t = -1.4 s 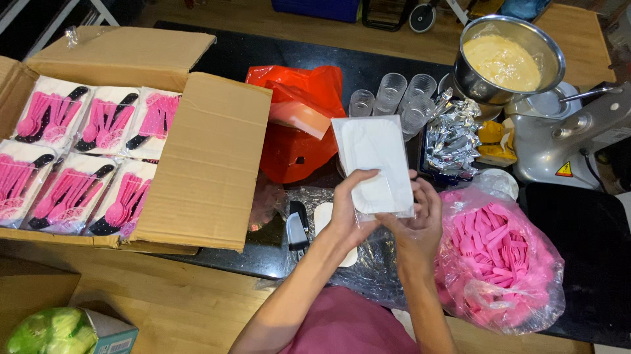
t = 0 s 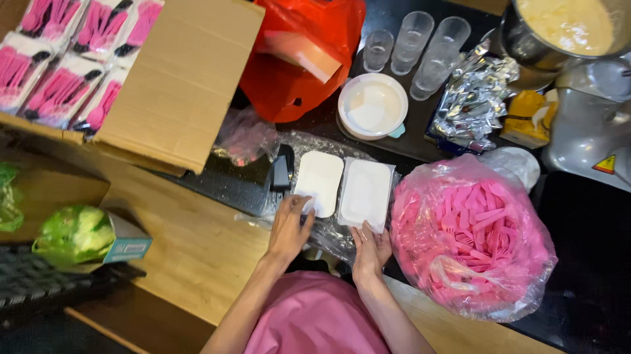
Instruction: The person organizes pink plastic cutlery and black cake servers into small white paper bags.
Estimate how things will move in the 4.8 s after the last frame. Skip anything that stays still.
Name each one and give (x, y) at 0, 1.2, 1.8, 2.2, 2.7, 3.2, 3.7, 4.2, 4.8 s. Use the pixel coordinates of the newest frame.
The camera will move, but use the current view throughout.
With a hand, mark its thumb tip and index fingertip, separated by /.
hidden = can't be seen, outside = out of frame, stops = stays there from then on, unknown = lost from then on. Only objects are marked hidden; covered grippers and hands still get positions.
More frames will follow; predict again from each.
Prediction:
black cake server: (280, 179) (280, 179) (280, 179) (280, 179) (280, 169) (272, 174) (305, 180) (408, 202) (412, 215)
stack of white paper plates: (318, 183) (311, 165) (297, 177) (301, 182) (288, 178) stops
left hand: (313, 216)/(312, 204) (332, 213)/(309, 172) (325, 216)/(305, 176) (328, 214)/(306, 175) (289, 183)/(269, 164) (275, 168)/(269, 168) (308, 166)/(300, 164) (350, 194)/(344, 183) (341, 218)/(337, 209)
right hand: (363, 227)/(375, 225) (351, 251)/(356, 244) (352, 260)/(355, 249) (360, 277)/(359, 260) (444, 259)/(439, 248) (365, 257)/(357, 251) (343, 239)/(351, 215) (406, 236)/(423, 219) (428, 248)/(428, 239)

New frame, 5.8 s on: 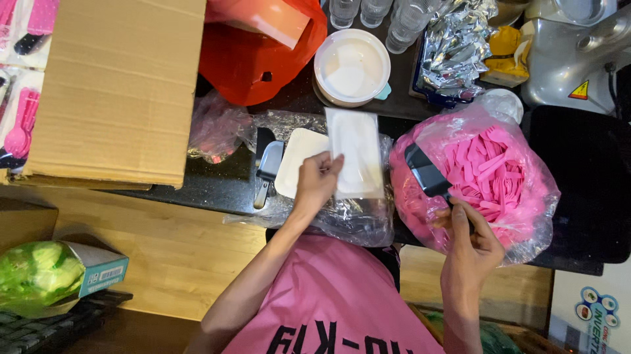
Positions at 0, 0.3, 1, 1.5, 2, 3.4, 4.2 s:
clear bag with white paper plates: (355, 153) (325, 108) (350, 114) (364, 124) (365, 128) (351, 166) (352, 173)
black cake server: (431, 177) (402, 191) (389, 173) (376, 160) (370, 124) (348, 158) (354, 166)
left hand: (342, 164)/(347, 165) (306, 122)/(316, 115) (322, 123)/(339, 133) (337, 131)/(349, 141) (339, 138)/(355, 144) (330, 174)/(338, 180) (339, 181)/(338, 177)
right hand: (460, 212)/(455, 203) (426, 216)/(421, 208) (394, 208)/(403, 208) (386, 212)/(388, 214) (381, 185)/(376, 172) (478, 192)/(464, 201) (456, 158)/(472, 141)

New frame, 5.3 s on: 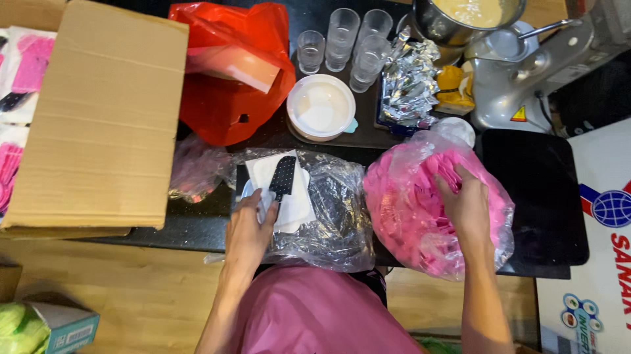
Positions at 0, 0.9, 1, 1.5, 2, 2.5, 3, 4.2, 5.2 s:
bunch of pink plastic forks: hidden hidden hidden hidden (454, 192) (445, 187) (464, 188) (437, 199) (411, 194)
left hand: (273, 209)/(261, 197) (444, 188)/(439, 175) (449, 182)/(442, 172) (456, 167)/(441, 165) (463, 166)/(430, 165) (444, 180)/(434, 177) (485, 184)/(462, 168) (432, 182)/(437, 183) (404, 187)/(416, 187)
right hand: (436, 179)/(455, 171) (471, 217)/(479, 213) (466, 207)/(476, 202) (459, 198)/(460, 196) (455, 212)/(456, 183) (483, 198)/(480, 187) (481, 203)/(483, 195) (470, 203)/(470, 195) (454, 207)/(454, 205)

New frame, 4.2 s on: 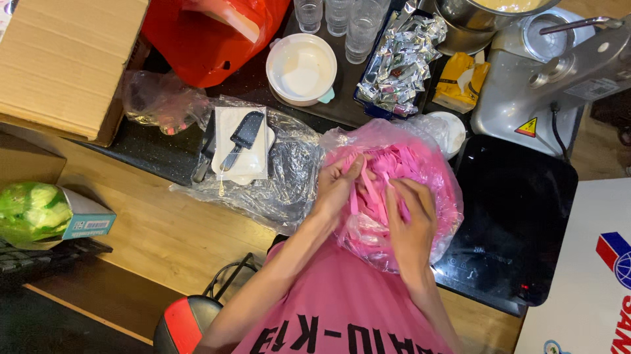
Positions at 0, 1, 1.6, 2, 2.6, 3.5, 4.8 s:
bunch of pink plastic forks: (363, 182) (349, 172) (355, 185) (363, 195) (357, 190) (366, 186) (352, 187)
left hand: (362, 162)/(370, 166) (344, 163)/(356, 166) (347, 164)/(355, 172) (350, 165)/(365, 166) (345, 167)/(361, 173) (361, 162)/(371, 176) (348, 160)/(366, 178)
right hand: (389, 193)/(391, 185) (381, 195)/(381, 193) (402, 193)/(406, 191) (351, 212)/(357, 194) (404, 193)/(408, 186) (374, 194)/(375, 192) (384, 194)/(394, 197)

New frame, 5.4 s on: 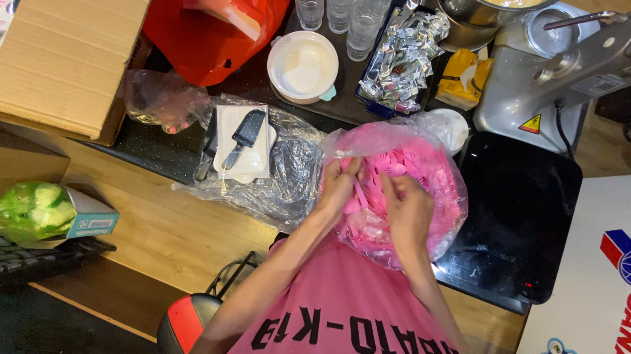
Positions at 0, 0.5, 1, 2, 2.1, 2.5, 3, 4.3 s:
bunch of pink plastic forks: (355, 185) (363, 184) (345, 184) (373, 170) (372, 172) (395, 174) (409, 173) (396, 168)
left hand: (358, 162)/(364, 180) (376, 162)/(370, 172) (353, 161)/(350, 174) (364, 150)/(374, 160) (357, 150)/(370, 151) (369, 162)/(382, 160) (389, 159)/(397, 154) (397, 175)/(389, 154)
right hand: (380, 180)/(384, 190) (369, 193)/(371, 190) (381, 201)/(388, 195) (380, 183)/(374, 168) (383, 180)/(380, 170) (406, 174)/(411, 165) (432, 180)/(437, 175) (424, 178)/(423, 174)

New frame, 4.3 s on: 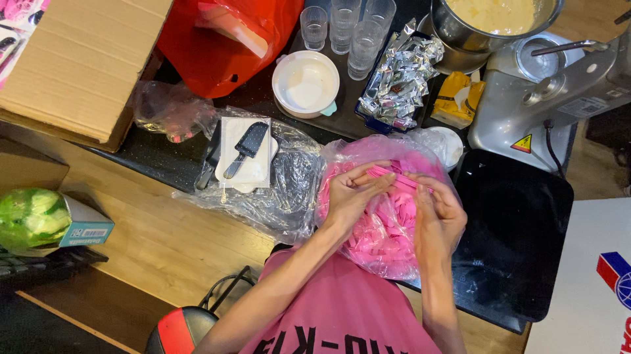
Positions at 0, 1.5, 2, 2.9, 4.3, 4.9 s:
clear bag with white paper plates: (246, 152) (246, 152) (246, 152) (246, 152) (250, 154) (248, 99)
black cake server: (247, 147) (247, 147) (247, 147) (247, 147) (256, 149) (239, 92)
bunch of pink plastic forks: (394, 179) (287, 149) (280, 143) (252, 126) (303, 178) (269, 160)
left hand: (395, 185)/(388, 166) (272, 142)/(273, 122) (261, 139)/(266, 109) (230, 125)/(234, 109) (241, 149)/(240, 141) (219, 114)/(226, 106)
right hand: (421, 189)/(420, 186) (308, 168)/(319, 157) (304, 161)/(315, 151) (261, 127)/(280, 122) (314, 174)/(326, 168) (287, 168)/(290, 160)

